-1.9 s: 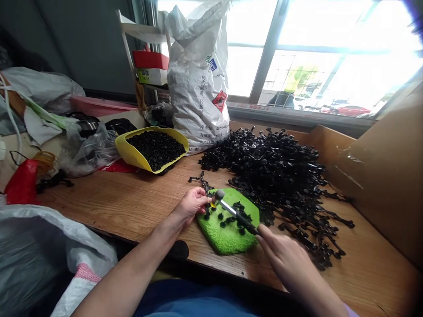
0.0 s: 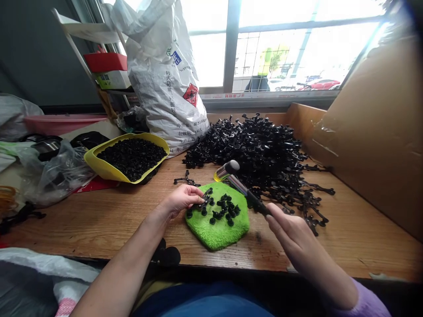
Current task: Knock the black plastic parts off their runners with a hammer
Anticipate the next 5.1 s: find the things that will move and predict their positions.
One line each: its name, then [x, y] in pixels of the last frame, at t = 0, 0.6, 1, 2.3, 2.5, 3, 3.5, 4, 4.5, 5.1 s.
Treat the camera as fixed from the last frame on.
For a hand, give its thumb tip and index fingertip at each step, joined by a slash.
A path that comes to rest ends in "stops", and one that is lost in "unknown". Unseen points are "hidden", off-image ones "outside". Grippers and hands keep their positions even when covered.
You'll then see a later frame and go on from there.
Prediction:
hammer with yellow tip and black handle: [252, 199] [268, 214] [277, 219] [278, 213] [279, 214] [279, 215] [262, 215] [232, 216] [249, 219] [248, 222]
black plastic runner: [186, 180] [186, 180] [186, 180] [189, 182] [182, 198] [197, 207] [197, 209] [198, 207] [196, 210] [199, 209]
right hand: [263, 219]/[261, 225] [282, 233]/[283, 250] [283, 231]/[279, 242] [292, 234]/[281, 239] [293, 234]/[283, 241] [291, 234]/[282, 240] [273, 237]/[264, 228] [257, 234]/[257, 237] [267, 240]/[266, 246] [266, 245]/[261, 247]

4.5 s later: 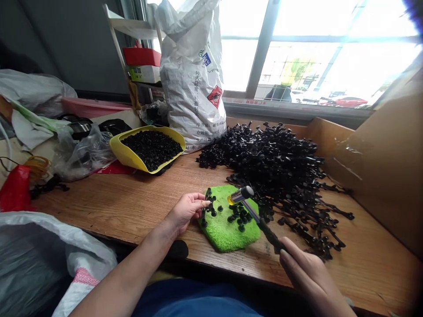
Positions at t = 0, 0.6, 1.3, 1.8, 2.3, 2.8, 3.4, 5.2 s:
hammer with yellow tip and black handle: [263, 226] [261, 229] [250, 224] [353, 242] [405, 268] [410, 267] [404, 264] [392, 261]
bunch of small black plastic parts: [240, 215] [240, 215] [240, 215] [240, 215] [240, 215] [236, 211] [229, 209] [228, 213]
right hand: [281, 250]/[278, 256] [279, 255]/[272, 256] [271, 243]/[268, 249] [357, 267]/[340, 261] [390, 279]/[370, 272] [390, 283]/[375, 276] [379, 277]/[365, 273] [369, 282]/[356, 272]

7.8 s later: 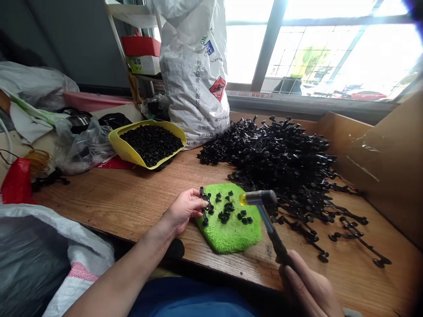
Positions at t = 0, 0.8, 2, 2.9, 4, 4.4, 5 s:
hammer with yellow tip and black handle: hidden [247, 228] [256, 218] [258, 204] [322, 237] [346, 246] [394, 265]
left hand: [209, 203]/[204, 197] [209, 203]/[202, 197] [212, 195]/[209, 196] [216, 196]/[208, 197] unknown

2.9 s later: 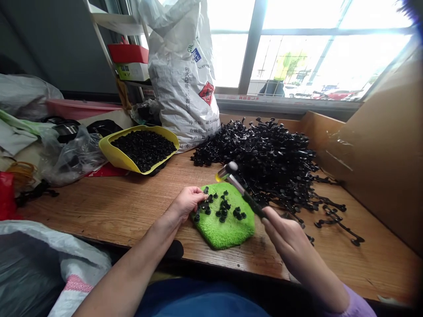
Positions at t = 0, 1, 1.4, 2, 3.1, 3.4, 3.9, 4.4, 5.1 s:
hammer with yellow tip and black handle: [249, 200] [305, 223] [325, 229] [361, 240] [310, 226] [313, 226] [290, 224] [260, 196] [271, 213]
black plastic runner: hidden [299, 221] [299, 221] [309, 224] [193, 191] [209, 189] [210, 192] [207, 190] [216, 188]
right hand: [260, 221]/[259, 228] [311, 240]/[301, 245] [323, 246]/[312, 246] [352, 257]/[338, 254] [310, 245]/[301, 241] [313, 248]/[303, 242] [296, 240]/[286, 243] [264, 217]/[261, 219] [282, 231]/[274, 235]

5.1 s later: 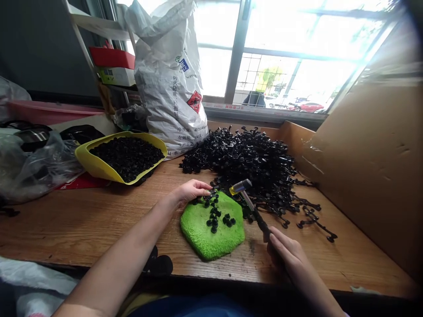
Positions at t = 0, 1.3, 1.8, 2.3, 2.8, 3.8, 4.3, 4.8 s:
hammer with yellow tip and black handle: [258, 217] [241, 210] [271, 232] [278, 228] [282, 229] [299, 232] [341, 252] [344, 254]
small black plastic part: hidden hidden hidden hidden [210, 199] [201, 207] hidden hidden
right hand: [270, 234]/[262, 239] [253, 223]/[256, 232] [284, 250]/[278, 261] [288, 246]/[280, 253] [290, 245]/[280, 249] [306, 256]/[293, 252] [333, 267]/[318, 257] [337, 271]/[322, 261]

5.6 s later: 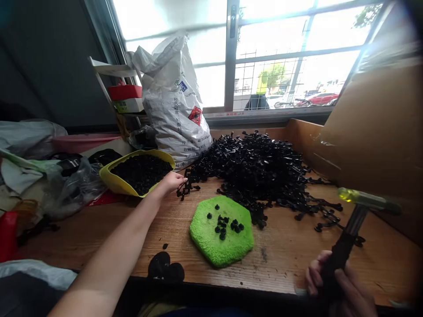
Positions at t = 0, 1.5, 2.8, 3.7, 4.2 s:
hammer with yellow tip and black handle: [344, 246] [310, 237] [242, 216] [262, 220] [254, 217]
black plastic runner: [184, 186] [203, 209] [200, 210] [207, 206] [206, 207]
left hand: [191, 179]/[184, 185] [208, 206]/[205, 201] [207, 206]/[200, 201] [213, 204]/[214, 198] [214, 203]/[214, 199]
right hand: [332, 266]/[322, 260] [313, 257]/[301, 252] [256, 230]/[256, 233] [274, 239]/[273, 245] [266, 232]/[262, 235]

